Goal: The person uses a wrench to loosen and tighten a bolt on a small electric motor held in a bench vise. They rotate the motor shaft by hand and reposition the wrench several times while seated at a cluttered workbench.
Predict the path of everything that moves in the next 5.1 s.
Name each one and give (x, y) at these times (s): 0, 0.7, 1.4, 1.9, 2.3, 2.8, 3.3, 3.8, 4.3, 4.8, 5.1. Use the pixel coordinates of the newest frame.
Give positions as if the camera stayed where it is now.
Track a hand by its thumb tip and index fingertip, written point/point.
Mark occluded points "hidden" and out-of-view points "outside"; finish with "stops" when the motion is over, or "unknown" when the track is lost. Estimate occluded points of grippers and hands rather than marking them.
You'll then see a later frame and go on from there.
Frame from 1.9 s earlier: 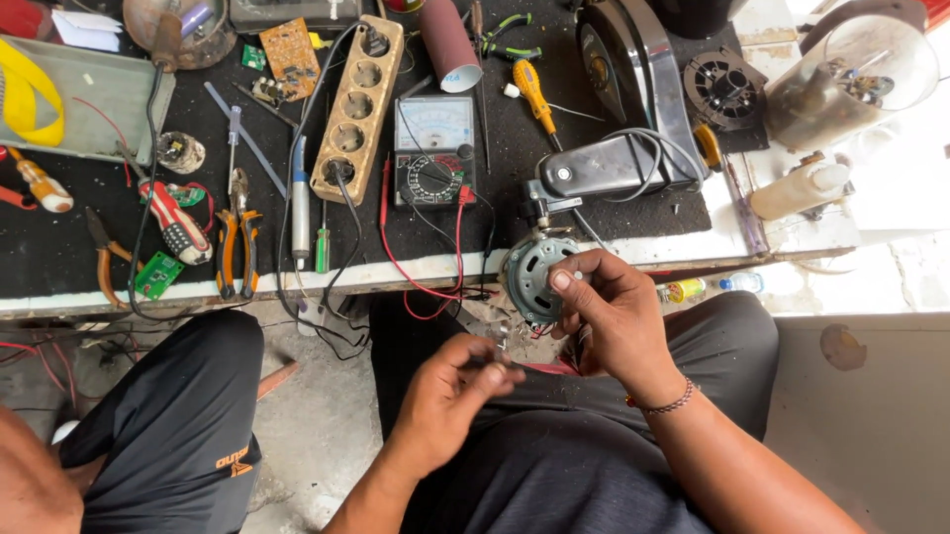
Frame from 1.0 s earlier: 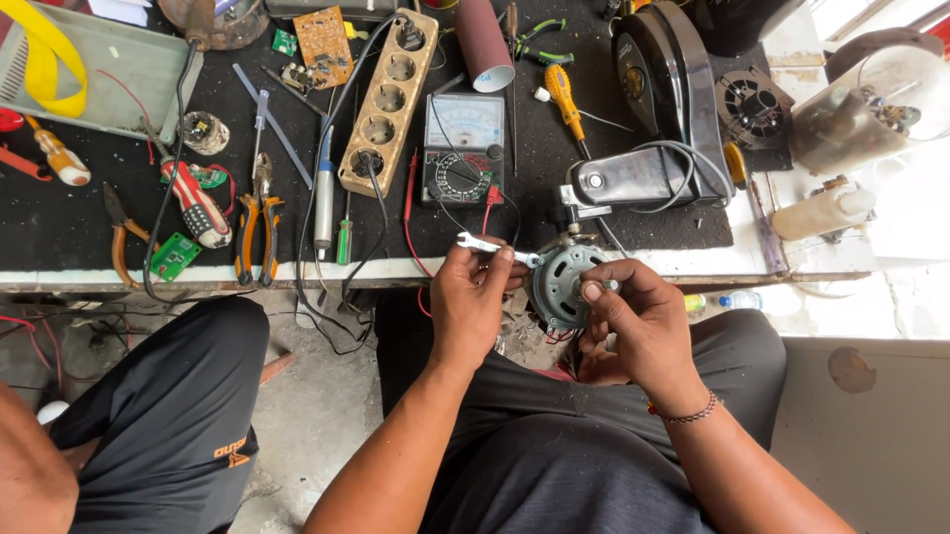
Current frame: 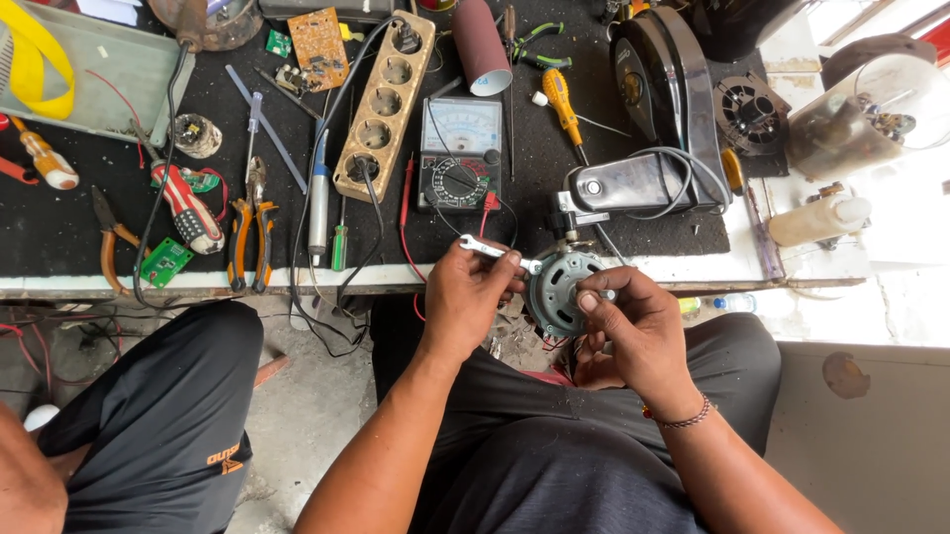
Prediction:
small silver wrench: (499, 254) (499, 253) (512, 249) (515, 245) (519, 241) (525, 242) (528, 245) (500, 254) (496, 265) (495, 281) (497, 283)
left hand: (515, 257)/(508, 252) (509, 253)/(486, 231) (449, 189)/(487, 230) (476, 171)/(498, 215) (489, 165)/(503, 209) (512, 157)/(517, 204) (524, 154)/(521, 201) (443, 189)/(475, 224) (433, 227)/(479, 254) (435, 255)/(482, 279) (435, 263)/(480, 288)
right hand: (584, 299)/(584, 289) (528, 310)/(573, 271) (528, 296)/(571, 263) (526, 296)/(569, 262) (527, 292)/(568, 261) (527, 295)/(567, 264) (528, 295)/(569, 266) (530, 302)/(568, 270) stops

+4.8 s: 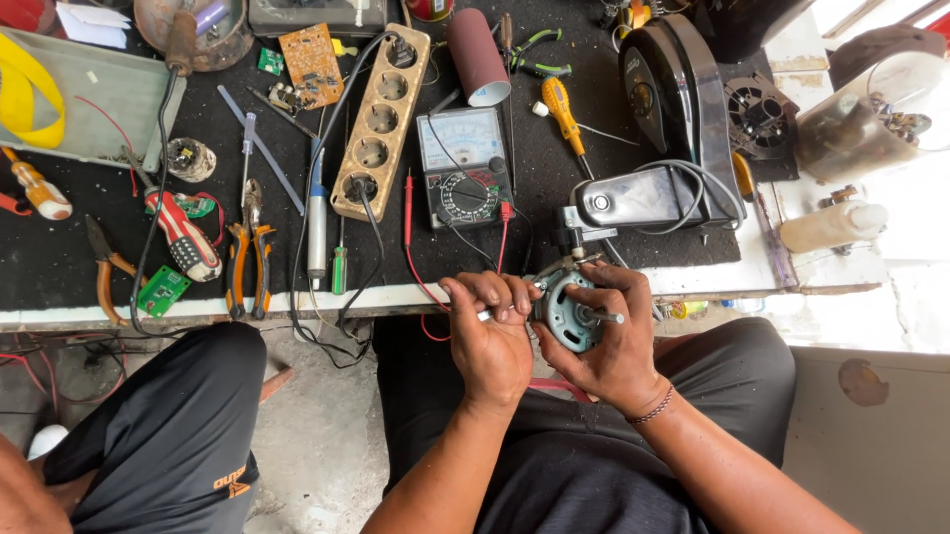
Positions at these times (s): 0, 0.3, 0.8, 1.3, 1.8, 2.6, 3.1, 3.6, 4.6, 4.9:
small silver wrench: (502, 307) (504, 309) (502, 291) (513, 276) (519, 271) (518, 264) (518, 263) (520, 265) (527, 268) (529, 268)
left hand: (439, 283)/(489, 305) (439, 290)/(486, 314) (438, 254)/(481, 289) (462, 208)/(492, 250) (471, 203)/(502, 225) (472, 208)/(498, 215) (483, 201)/(500, 187) (477, 172)/(499, 165) (481, 165)/(515, 179) (487, 162)/(519, 178)
right hand: (540, 328)/(576, 294) (539, 326)/(576, 292) (538, 325)/(577, 293) (538, 326)/(576, 292) (531, 331)/(582, 277) (526, 332)/(599, 264) (526, 328)/(592, 267) stops

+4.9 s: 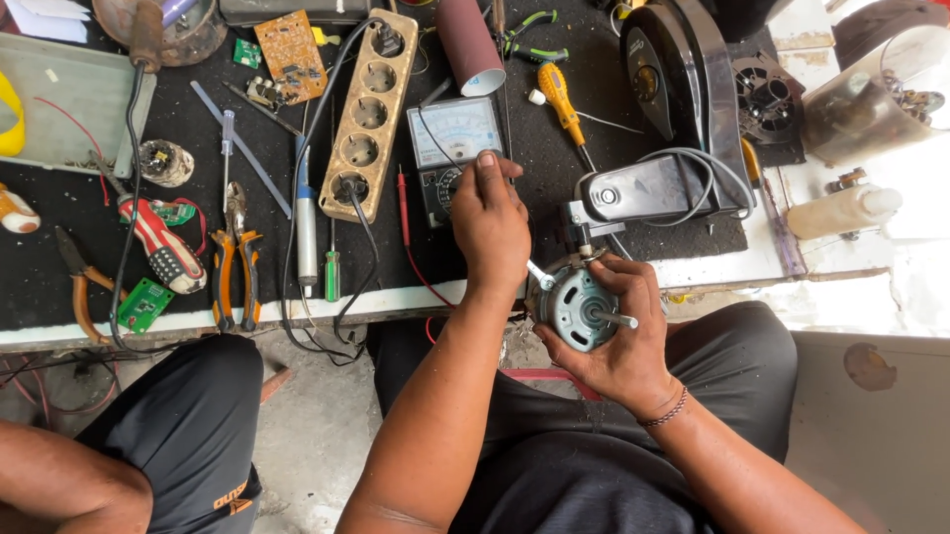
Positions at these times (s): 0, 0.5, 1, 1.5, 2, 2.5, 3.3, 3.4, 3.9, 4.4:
left hand: (484, 158)/(518, 174) (482, 161)/(517, 173) (482, 162)/(516, 173) (565, 208)/(561, 209) (541, 297)/(615, 215) (513, 259)/(631, 227) (504, 260)/(615, 242) stops
right hand: (541, 328)/(596, 273) (544, 331)/(599, 269) (533, 355)/(613, 257) (552, 344)/(609, 246) (558, 344)/(609, 247) (565, 344)/(613, 250) stops

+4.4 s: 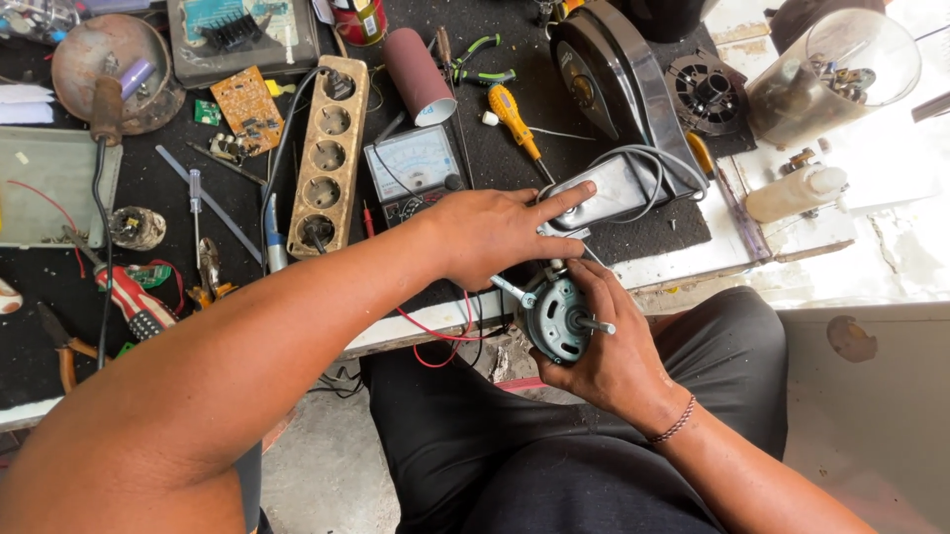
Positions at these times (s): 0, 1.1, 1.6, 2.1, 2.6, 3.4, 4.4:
small silver wrench: (508, 288) (512, 278) (505, 284) (487, 277) (496, 331) (509, 329) (490, 319)
left hand: (473, 283)/(571, 252) (512, 232)/(583, 233) (501, 292)/(506, 258) (490, 289)/(458, 276) (503, 340)/(493, 337) (512, 342)/(507, 325) (496, 331)/(483, 300)

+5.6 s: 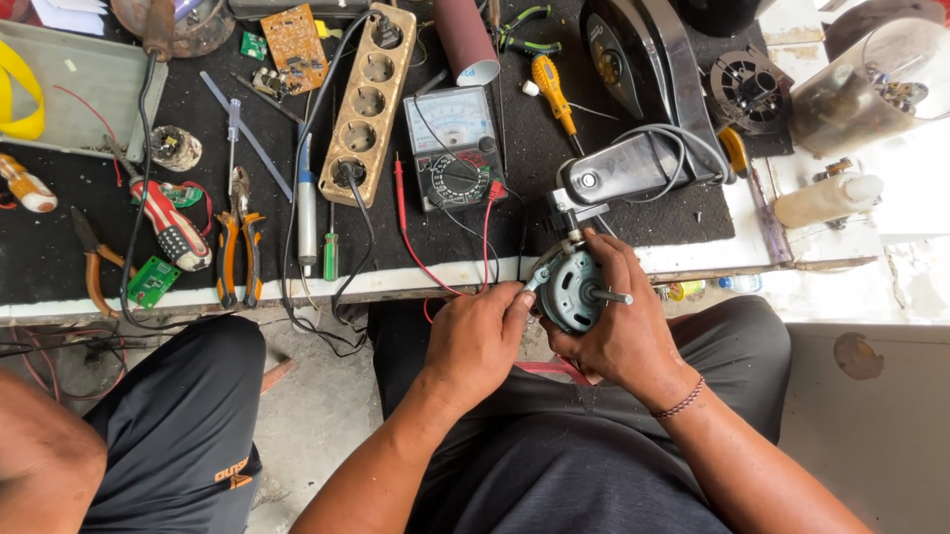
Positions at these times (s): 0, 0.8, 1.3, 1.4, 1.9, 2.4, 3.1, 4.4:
small silver wrench: (528, 288) (526, 280) (520, 265) (521, 262) (520, 268) (515, 281) (529, 296) (528, 292)
left hand: (527, 296)/(524, 293) (510, 292)/(527, 273) (513, 266)/(518, 268) (510, 266)/(507, 266) (510, 271)/(499, 268) (508, 298)/(505, 296) (530, 318)/(516, 316) (526, 309)/(518, 294)

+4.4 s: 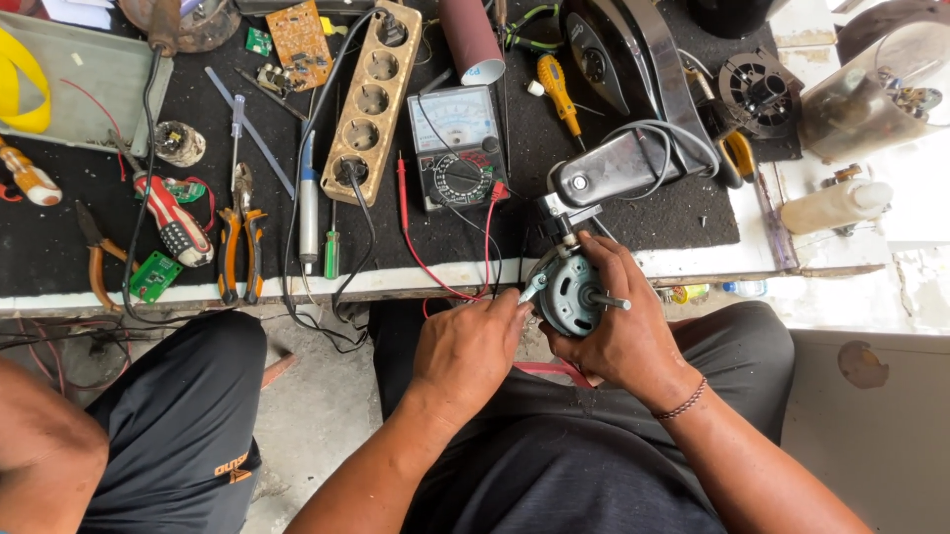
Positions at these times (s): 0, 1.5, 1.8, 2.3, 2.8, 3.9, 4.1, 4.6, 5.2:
small silver wrench: (527, 294) (527, 261) (522, 266) (516, 295) (525, 307) (521, 293) (522, 292) (518, 272) (500, 270)
left hand: (525, 311)/(517, 295) (513, 257)/(506, 238) (510, 267)/(488, 251) (512, 321)/(506, 301) (528, 333)/(517, 316) (512, 308)/(509, 295) (516, 311)/(513, 292) (506, 275)/(490, 268) (489, 290)/(477, 281)

